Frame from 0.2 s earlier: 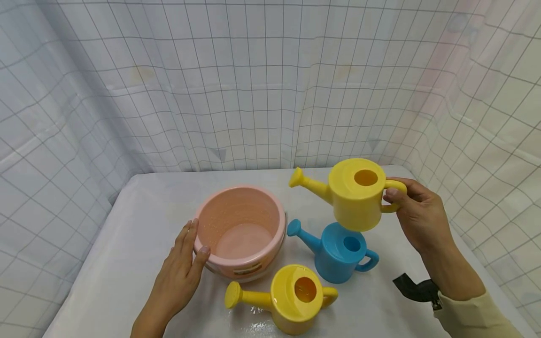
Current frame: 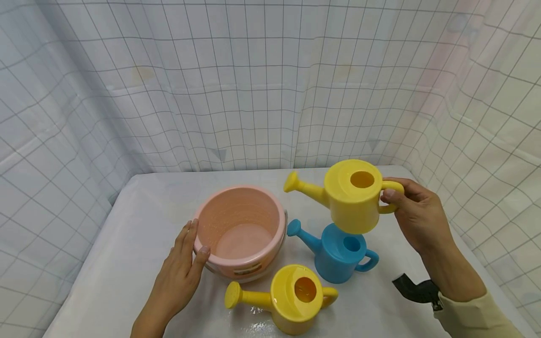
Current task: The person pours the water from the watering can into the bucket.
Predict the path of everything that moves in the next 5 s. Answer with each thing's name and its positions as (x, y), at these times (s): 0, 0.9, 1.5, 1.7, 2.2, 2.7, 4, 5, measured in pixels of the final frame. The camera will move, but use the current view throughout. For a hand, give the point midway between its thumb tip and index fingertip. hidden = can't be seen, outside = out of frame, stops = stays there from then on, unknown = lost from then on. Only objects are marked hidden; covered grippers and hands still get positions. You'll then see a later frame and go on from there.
yellow watering can: (353, 195) (344, 201) (338, 203) (336, 203) (330, 202) (327, 200) (320, 197) (317, 197)
right hand: (373, 187) (363, 189) (357, 189) (354, 188) (346, 185) (340, 183) (327, 178) (320, 177)

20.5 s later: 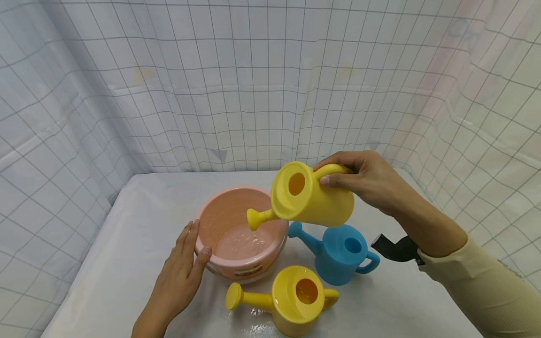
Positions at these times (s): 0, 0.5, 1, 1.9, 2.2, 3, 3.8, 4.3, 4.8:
right hand: (308, 176) (307, 176) (306, 176) (303, 175) (302, 175) (298, 177) (296, 178) unknown

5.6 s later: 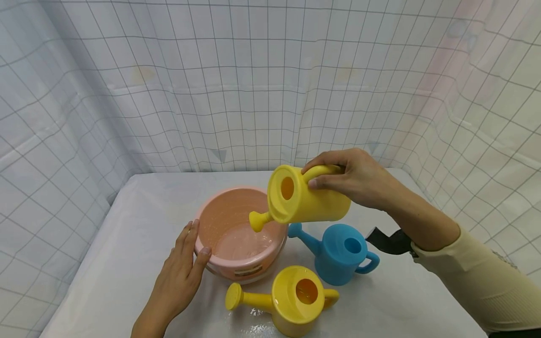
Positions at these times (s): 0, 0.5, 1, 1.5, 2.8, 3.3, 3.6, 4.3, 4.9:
yellow watering can: (309, 194) (308, 194) (309, 194) (309, 194) (312, 193) (314, 193) (317, 193) (321, 191) (323, 191)
right hand: (296, 179) (297, 179) (298, 180) (298, 180) (304, 176) (311, 176) (317, 176) (323, 173) (329, 173)

